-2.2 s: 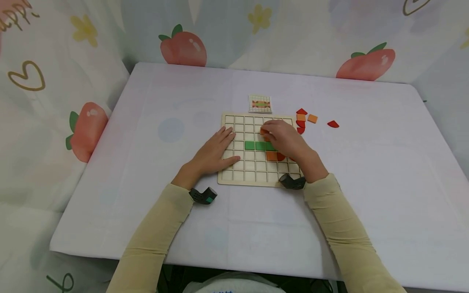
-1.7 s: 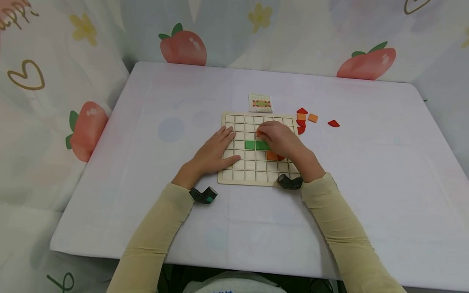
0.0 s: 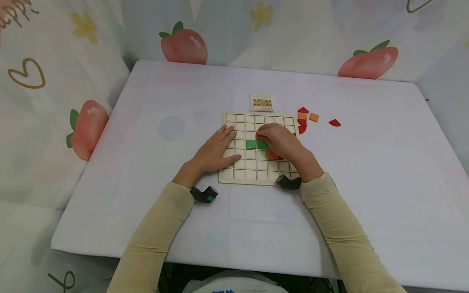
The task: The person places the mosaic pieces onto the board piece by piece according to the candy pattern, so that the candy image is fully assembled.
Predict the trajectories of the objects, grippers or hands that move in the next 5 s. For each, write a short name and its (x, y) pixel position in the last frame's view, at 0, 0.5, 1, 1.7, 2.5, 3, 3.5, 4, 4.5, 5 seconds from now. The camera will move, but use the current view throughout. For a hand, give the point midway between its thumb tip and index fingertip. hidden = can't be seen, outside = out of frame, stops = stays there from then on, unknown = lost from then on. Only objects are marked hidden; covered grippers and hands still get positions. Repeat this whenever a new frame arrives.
right hand: (266, 138) (265, 138) (275, 132) (297, 123) (311, 117) (317, 117) (319, 119) stops

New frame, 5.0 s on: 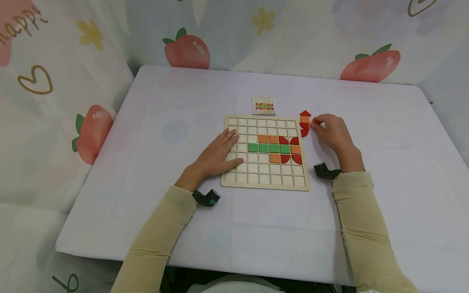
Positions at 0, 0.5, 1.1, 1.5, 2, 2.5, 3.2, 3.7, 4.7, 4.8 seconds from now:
orange square tile: (315, 123) (313, 122) (308, 125) (301, 128) (297, 130) (292, 133) (282, 141) (270, 150) (262, 158) (262, 158)
right hand: (320, 124) (317, 123) (312, 129) (306, 130) (302, 132) (296, 136) (287, 144) (275, 153) (267, 161) (268, 162)

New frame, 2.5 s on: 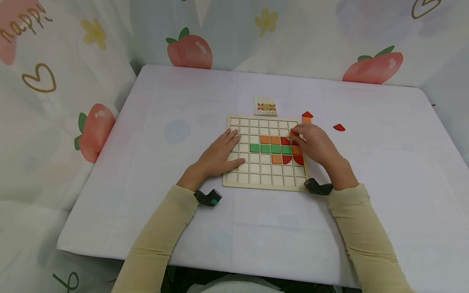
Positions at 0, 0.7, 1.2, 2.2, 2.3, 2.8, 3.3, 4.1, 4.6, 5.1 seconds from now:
orange square tile: (295, 133) (284, 141) (272, 150) (264, 159) stops
right hand: (298, 137) (289, 144) (277, 153) (269, 162) stops

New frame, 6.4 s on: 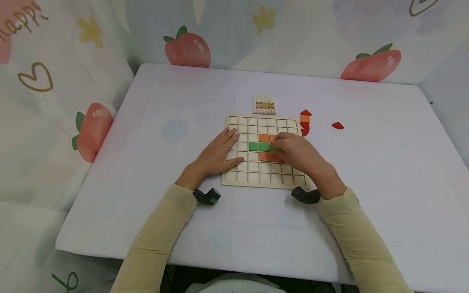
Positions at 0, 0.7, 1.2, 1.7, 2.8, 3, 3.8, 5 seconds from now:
right hand: (278, 154) (299, 138) (313, 129) (320, 125) (331, 124) (333, 123) (343, 125) (341, 127)

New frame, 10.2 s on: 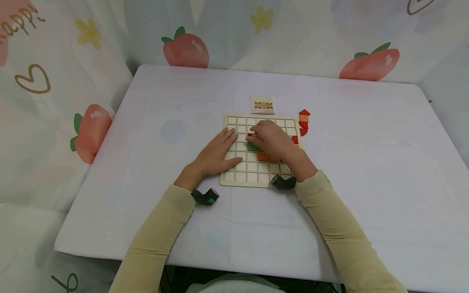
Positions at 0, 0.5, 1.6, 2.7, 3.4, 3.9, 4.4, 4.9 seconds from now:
right hand: (257, 138) (257, 141) (258, 141) (259, 140) (259, 140) (266, 134) (281, 127) (292, 124)

